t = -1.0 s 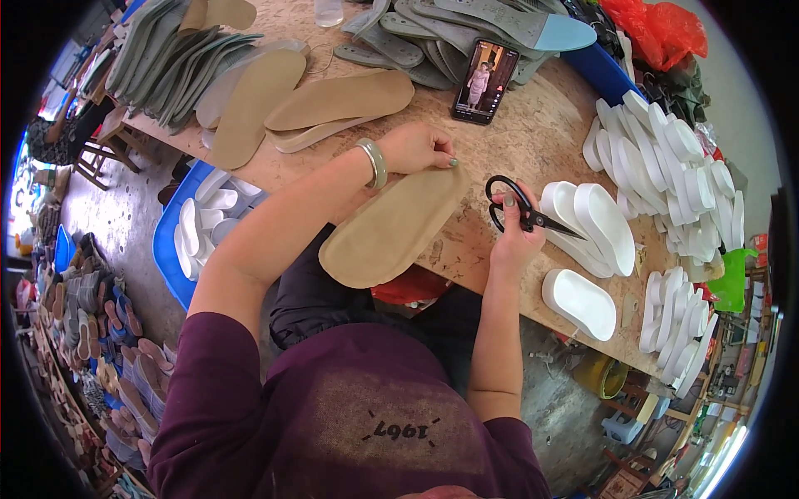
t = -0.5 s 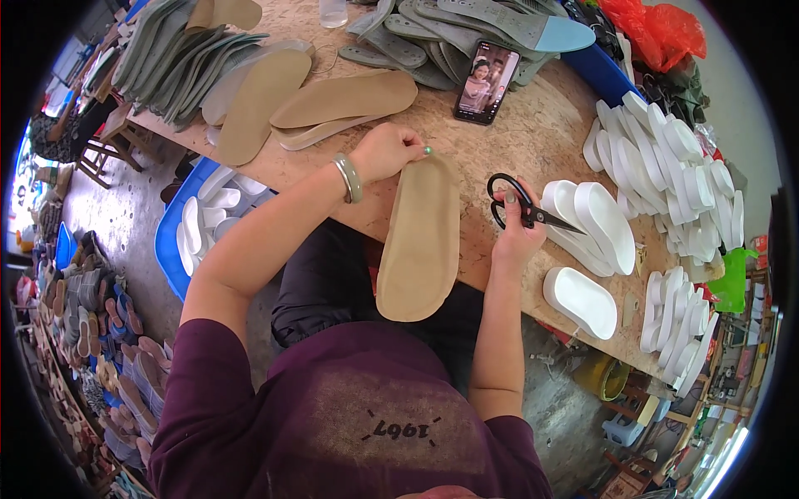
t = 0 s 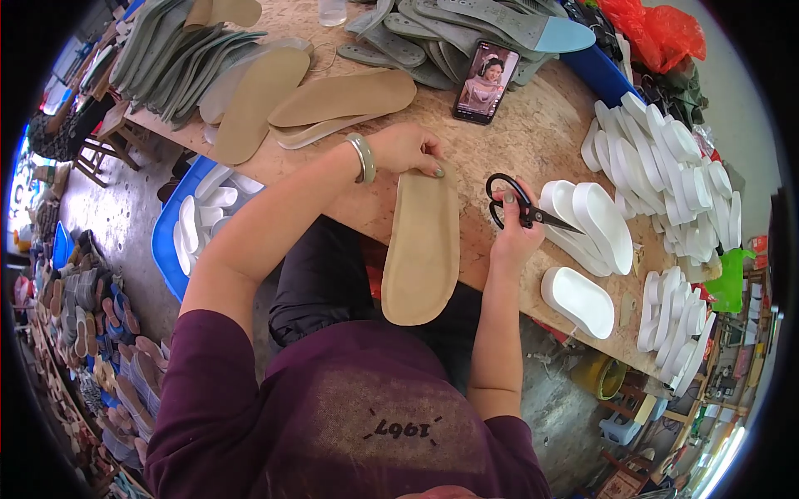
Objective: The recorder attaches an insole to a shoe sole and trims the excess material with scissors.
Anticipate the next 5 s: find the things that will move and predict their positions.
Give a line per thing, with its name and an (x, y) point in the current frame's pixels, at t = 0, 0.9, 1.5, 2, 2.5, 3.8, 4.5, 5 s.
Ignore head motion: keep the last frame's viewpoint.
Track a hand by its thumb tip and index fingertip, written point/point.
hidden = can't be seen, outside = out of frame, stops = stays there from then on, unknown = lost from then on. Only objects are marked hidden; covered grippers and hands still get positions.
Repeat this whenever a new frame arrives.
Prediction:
tan insole on white shoe sole: (422, 243) (422, 243) (438, 235) (444, 238) (444, 243) (442, 228) (437, 217) (444, 222)
black scissors: (527, 212) (526, 211) (528, 209) (487, 188) (442, 161) (527, 253) (421, 200) (536, 233)
left hand: (438, 175)/(432, 163) (438, 176)/(439, 169) (410, 152)/(410, 150) (423, 281)/(441, 241) (424, 276)/(440, 251) (401, 237)/(410, 207) (418, 254)/(436, 236) (418, 250)/(435, 233)
right hand: (507, 193)/(515, 180) (507, 193)/(514, 179) (510, 191)/(516, 178) (469, 183)/(471, 162) (424, 166)/(420, 149) (504, 238)/(507, 222) (421, 209)/(404, 187) (520, 238)/(517, 224)

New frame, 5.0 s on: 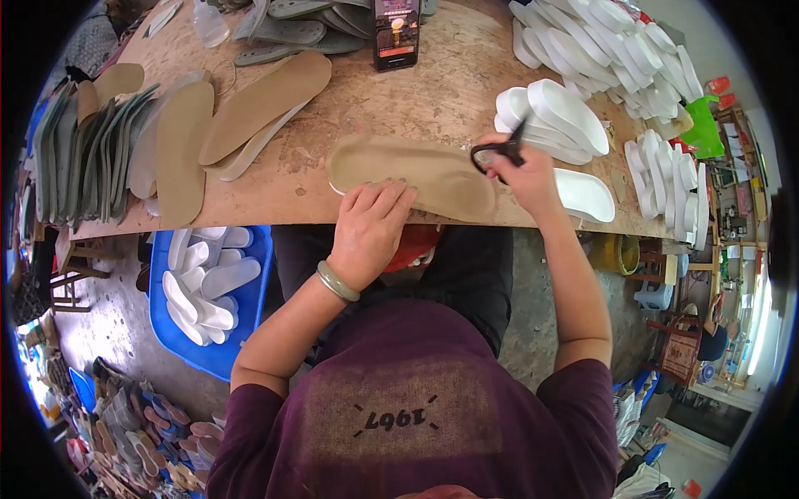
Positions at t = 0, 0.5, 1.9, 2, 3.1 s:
tan insole on white shoe sole: (415, 176) (412, 180) (410, 183) (410, 183) (367, 219)
black scissors: (507, 148) (556, 172) (442, 68) stops
left hand: (403, 214)/(412, 190) (417, 159)/(410, 142) (418, 128)/(404, 121) (421, 127)/(407, 122) (356, 255)/(350, 230)
right hand: (494, 160)/(486, 148) (541, 170)/(544, 156) (457, 85)/(472, 63) (458, 96)/(475, 70) (390, 236)/(376, 205)

